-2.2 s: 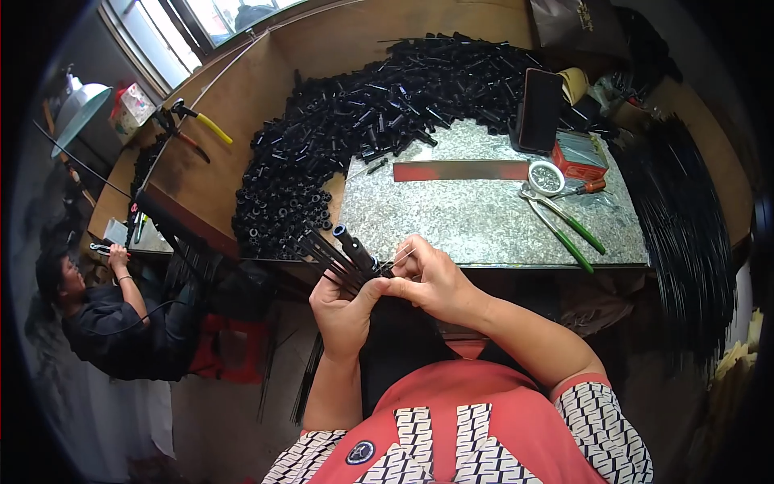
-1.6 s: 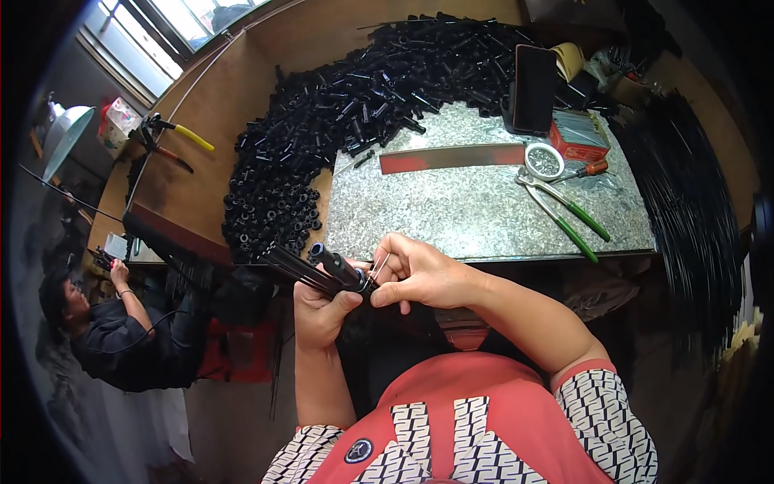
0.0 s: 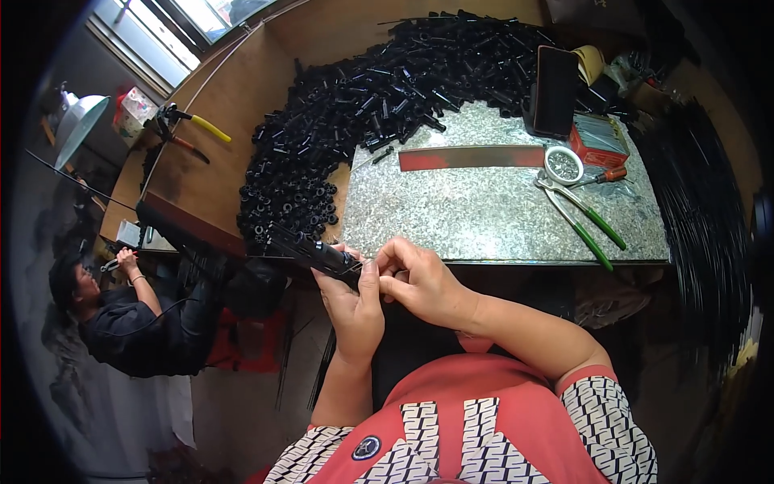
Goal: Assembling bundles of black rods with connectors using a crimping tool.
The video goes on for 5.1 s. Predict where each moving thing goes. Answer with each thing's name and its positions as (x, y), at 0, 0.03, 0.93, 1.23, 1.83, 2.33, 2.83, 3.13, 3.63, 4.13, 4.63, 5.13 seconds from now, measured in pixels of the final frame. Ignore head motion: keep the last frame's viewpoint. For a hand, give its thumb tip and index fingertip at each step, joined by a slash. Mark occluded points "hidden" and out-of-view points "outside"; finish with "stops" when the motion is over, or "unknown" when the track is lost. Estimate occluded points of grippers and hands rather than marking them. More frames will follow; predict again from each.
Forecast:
bundle of black rods: (336, 263) (336, 264) (342, 275) (351, 277) (353, 270) (387, 270) (393, 269) (404, 273) (413, 267) (416, 266) (419, 268) (426, 278)
green-handled crimping pincers: (573, 212) (573, 212) (573, 212) (573, 212) (574, 211) (517, 235) (489, 253) (486, 286) (492, 286) (492, 281) (492, 285) (498, 290)
left hand: (368, 264)/(335, 242) (368, 264)/(338, 243) (381, 271)/(363, 262) (391, 273)/(376, 256) (399, 268)/(387, 261) (445, 285)/(414, 260) (444, 296)/(415, 244) (443, 309)/(437, 257) (456, 300)/(442, 263) (461, 297)/(444, 266) (463, 306)/(449, 266) (461, 321)/(448, 257)
right hand: (372, 280)/(382, 269) (373, 280)/(383, 270) (377, 285)/(387, 267) (423, 291)/(431, 260) (567, 232)/(583, 226) (544, 252)/(563, 241) (516, 258)/(527, 238) (519, 309)/(521, 289) (518, 310)/(519, 287) (516, 307)/(519, 280) (517, 315)/(516, 270) (526, 314)/(520, 298)

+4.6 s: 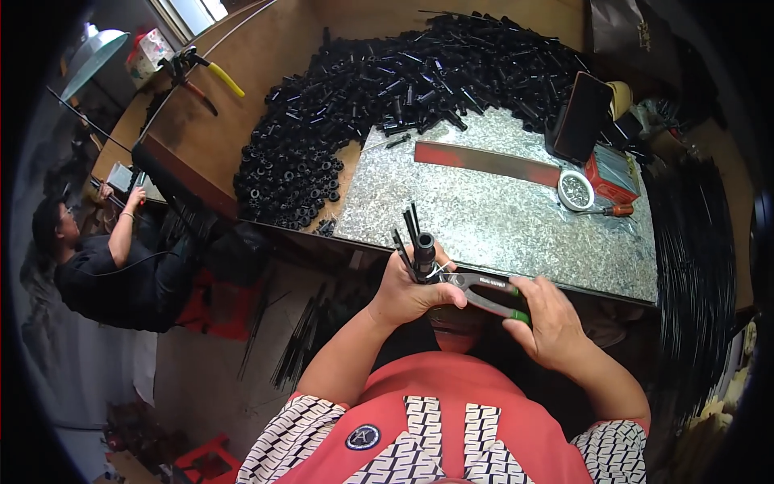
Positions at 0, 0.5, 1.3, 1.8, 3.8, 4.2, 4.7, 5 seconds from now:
bundle of black rods: (421, 264) (426, 275) (415, 278) (425, 286) (397, 264) (399, 268) (400, 282) (396, 298)
green-handled crimping pincers: (489, 294) (494, 301) (502, 305) (502, 308) (500, 274) (501, 282) (505, 291) (503, 302)
left hand: (461, 311)/(450, 268) (456, 326)/(451, 258) (447, 330)/(440, 264) (466, 332)/(435, 275) (417, 294)/(412, 261) (424, 298)/(415, 265) (432, 315)/(418, 274) (419, 340)/(420, 291)
right hand: (507, 328)/(515, 283) (517, 329)/(513, 312) (532, 312)/(554, 303) (532, 320)/(554, 308) (538, 274)/(561, 275) (542, 283)/(566, 294) (545, 286)/(572, 302) (536, 298)/(568, 306)

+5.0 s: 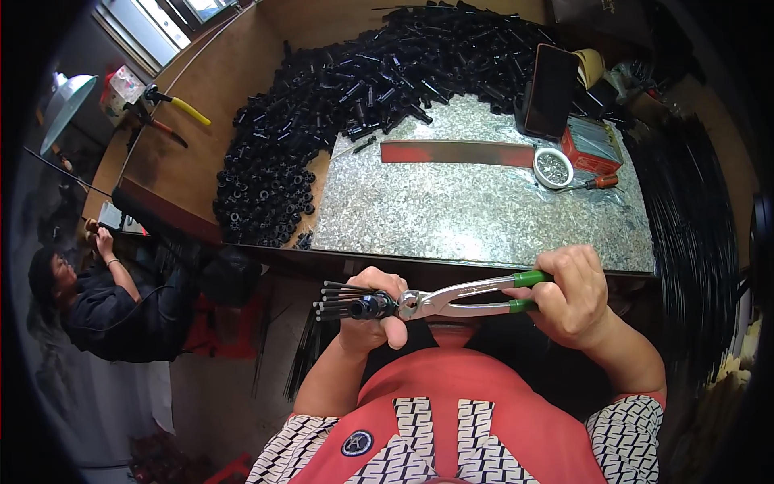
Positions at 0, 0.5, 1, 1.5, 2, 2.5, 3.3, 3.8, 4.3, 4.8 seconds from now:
bundle of black rods: (369, 305) (371, 304) (378, 287) (388, 306) (363, 297) (393, 285) (420, 286) (397, 276) (397, 271) (368, 280)
green-handled crimping pincers: (476, 296) (486, 282) (488, 287) (481, 323) (470, 310) (482, 316) (490, 297) (467, 302) (508, 260) (533, 147)
left hand: (394, 344)/(394, 294) (405, 346)/(394, 280) (435, 322)/(416, 272) (413, 357)/(426, 288) (413, 337)/(412, 280) (422, 342)/(441, 280) (448, 334)/(449, 272) (430, 322)/(425, 253) (443, 314)/(417, 240) (421, 314)/(391, 233)
right hand: (516, 287)/(550, 292) (530, 265)/(551, 263) (538, 271)/(553, 280) (511, 355)/(524, 331) (503, 345)/(512, 295) (510, 350)/(519, 302) (531, 310)/(500, 271) (474, 325)/(485, 308) (521, 271)/(530, 264) (556, 167)/(561, 164)

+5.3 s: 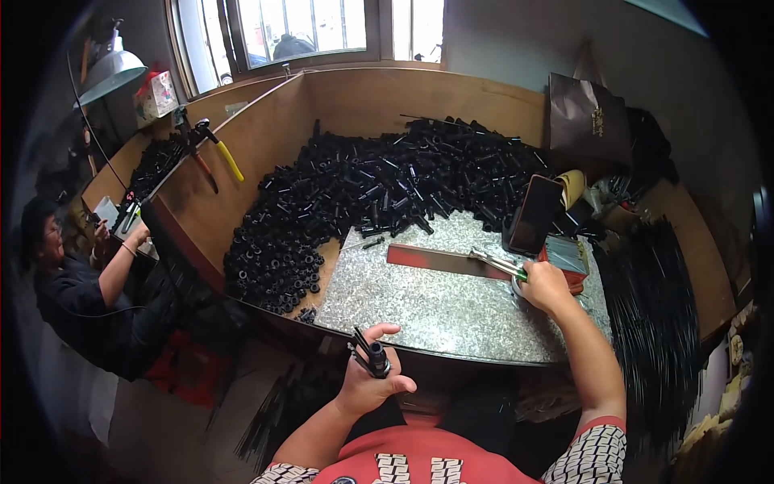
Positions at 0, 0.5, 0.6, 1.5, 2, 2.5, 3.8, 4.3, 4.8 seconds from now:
bundle of black rods: (375, 359) (390, 367) (396, 367) (410, 367) (410, 367) (395, 365) (350, 350) (362, 351) (370, 354)
green-handled crimping pincers: (504, 266) (506, 266) (500, 282) (472, 363) (460, 384) (436, 375) (430, 369) (434, 366) (438, 376)
left hand: (416, 388)/(394, 329) (427, 397)/(414, 338) (433, 400)/(420, 336) (441, 397)/(418, 329) (447, 402)/(425, 332) (432, 401)/(416, 332) (382, 379)/(391, 341) (400, 382)/(398, 344) (416, 385)/(405, 345)
right hand: (523, 280)/(529, 278) (490, 296)/(490, 300) (472, 311)/(469, 317) (428, 379)/(430, 367) (426, 381)/(428, 369) (414, 380)/(418, 368) (457, 375)/(434, 347) (466, 368)/(441, 345) (472, 390)/(443, 351)

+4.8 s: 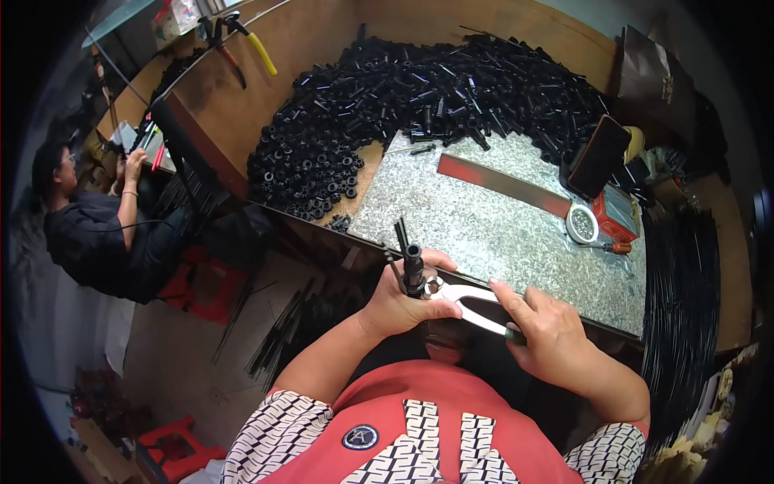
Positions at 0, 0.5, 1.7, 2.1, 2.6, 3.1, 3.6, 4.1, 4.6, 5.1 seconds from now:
bundle of black rods: (411, 272) (395, 275) (333, 241) (484, 291) (483, 295) (482, 302) (519, 321) (516, 315) (512, 276) (513, 272)
green-handled crimping pincers: (481, 309) (483, 315) (563, 265) stops
left hand: (459, 317)/(452, 267) (441, 325)/(443, 267) (261, 216)/(343, 194) (335, 221)/(415, 223) (465, 276)/(460, 240) (494, 241)/(499, 232) (509, 276)/(512, 261) (501, 250)/(508, 238) (428, 157)/(432, 135) (353, 194)/(357, 186)
right hand: (516, 331)/(497, 281) (520, 332)/(508, 287) (507, 319)/(523, 278) (565, 340)/(558, 280) (459, 331)/(473, 326) (449, 340)/(457, 315) (506, 301)/(522, 289) (499, 281)/(520, 280) (513, 250)/(527, 243) (521, 242)/(536, 240)

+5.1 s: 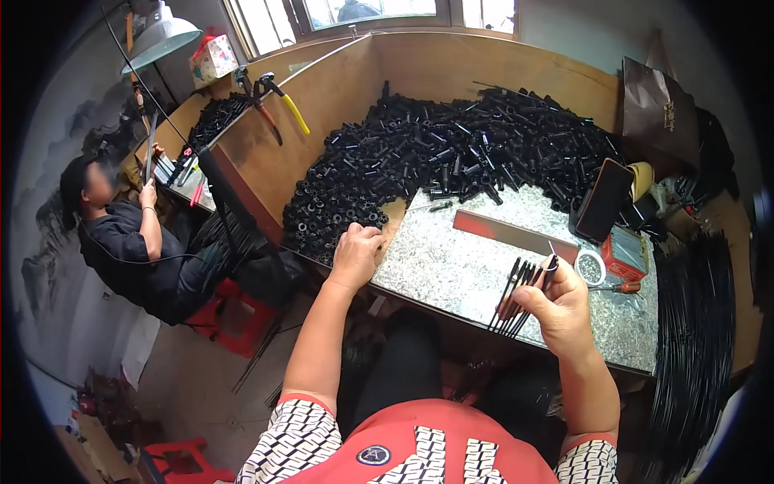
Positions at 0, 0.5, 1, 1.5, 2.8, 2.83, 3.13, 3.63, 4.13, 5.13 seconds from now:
bundle of black rods: (509, 317) (517, 321) (491, 313) (484, 305) (476, 315) (477, 318) (476, 332) (461, 307) (456, 304) (433, 297)
green-handled crimping pincers: (562, 310) (562, 310) (562, 310) (562, 310) (562, 310) (562, 310) (562, 310) (562, 310) (562, 310) (542, 302)
black ring connector: hidden hidden (436, 225) (474, 233) (475, 257) (477, 261) (477, 273) (456, 246) (449, 267) (431, 284)
left hand: (378, 247)/(382, 240) (373, 253)/(376, 250) (427, 230)/(434, 212) (461, 243)/(474, 215) (464, 264)/(482, 245) (467, 267)/(485, 248) (476, 267)/(493, 231) (460, 261)/(458, 236) (461, 286)/(460, 263) (450, 280)/(441, 282)
right hand: (515, 291)/(531, 289) (523, 289)/(542, 292) (493, 278)/(502, 277) (481, 271)/(484, 262) (471, 287)/(460, 295) (472, 290)/(460, 297) (475, 309)/(459, 304) (456, 286)/(458, 285) (452, 293)/(461, 300) (546, 328)/(559, 320)

